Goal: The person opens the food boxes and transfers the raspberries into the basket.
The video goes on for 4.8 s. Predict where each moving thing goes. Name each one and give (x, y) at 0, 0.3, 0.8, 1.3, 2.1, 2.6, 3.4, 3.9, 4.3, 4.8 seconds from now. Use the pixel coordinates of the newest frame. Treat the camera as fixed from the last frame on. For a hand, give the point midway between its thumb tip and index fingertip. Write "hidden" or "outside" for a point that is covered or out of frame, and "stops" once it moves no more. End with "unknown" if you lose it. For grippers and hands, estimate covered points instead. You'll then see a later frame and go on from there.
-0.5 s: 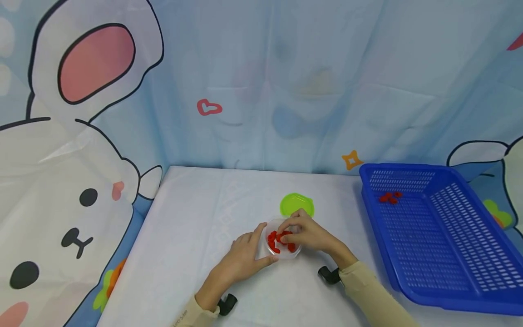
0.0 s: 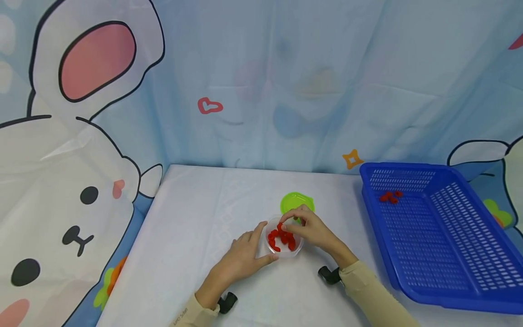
red raspberry: (280, 227) (281, 225) (296, 213) (361, 184) (405, 198) (402, 201) stops
right hand: (296, 223) (297, 222) (312, 211) (375, 182) (422, 196) (417, 200) (391, 172) (326, 193) (301, 216) (293, 228)

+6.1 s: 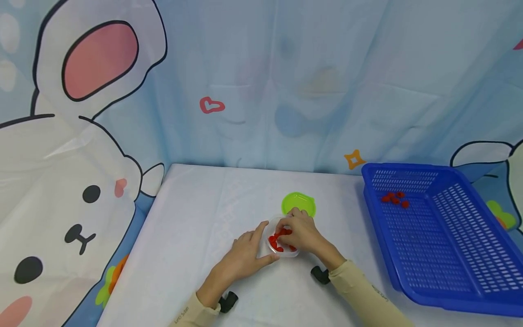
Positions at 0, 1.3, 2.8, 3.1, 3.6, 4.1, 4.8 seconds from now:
red raspberry: (277, 235) (286, 226) (401, 185) (400, 194) (403, 200) stops
right hand: (292, 235) (301, 225) (413, 184) (413, 193) (413, 182) (381, 180) (322, 204)

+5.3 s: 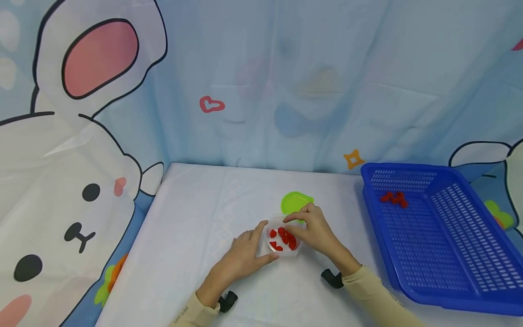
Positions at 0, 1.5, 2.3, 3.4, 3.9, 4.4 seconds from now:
red raspberry: (281, 231) (280, 232) (279, 232) (334, 195) (394, 174) (400, 188)
right hand: (299, 223) (294, 231) (293, 230) (349, 194) (405, 173) (413, 185)

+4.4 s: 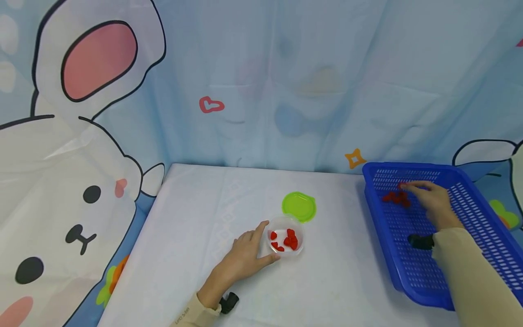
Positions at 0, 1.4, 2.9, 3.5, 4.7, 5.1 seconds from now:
red raspberry: (288, 242) (288, 242) (288, 242) (287, 240) (285, 230) (293, 222)
right hand: (415, 184) (379, 172) (300, 234) (301, 240) (300, 229) (306, 222)

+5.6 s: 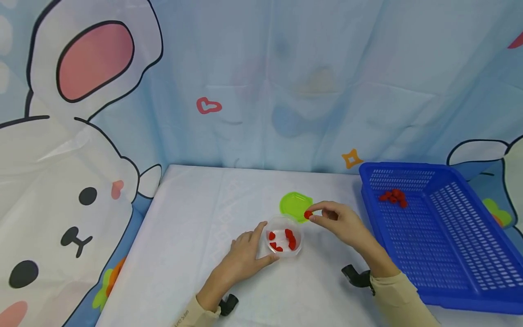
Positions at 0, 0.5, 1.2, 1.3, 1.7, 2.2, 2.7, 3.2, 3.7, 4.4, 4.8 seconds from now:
red raspberry: (308, 214) (363, 185) (408, 188) (411, 192) (411, 199) stops
right hand: (322, 214) (376, 185) (422, 186) (426, 191) (426, 198) (410, 174) (354, 184) (315, 209) (302, 227) (299, 232) (297, 232)

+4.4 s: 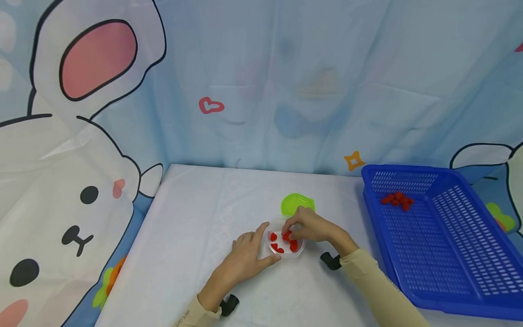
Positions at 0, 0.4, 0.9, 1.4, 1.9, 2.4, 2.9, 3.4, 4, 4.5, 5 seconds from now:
red raspberry: (286, 236) (284, 235) (286, 232) (298, 221) (343, 194) (393, 173) (392, 193) (392, 199) (395, 205) (399, 211) (399, 211)
right hand: (300, 234) (298, 233) (301, 230) (313, 220) (356, 193) (402, 172) (404, 191) (403, 196) (365, 183) (325, 204) (301, 227)

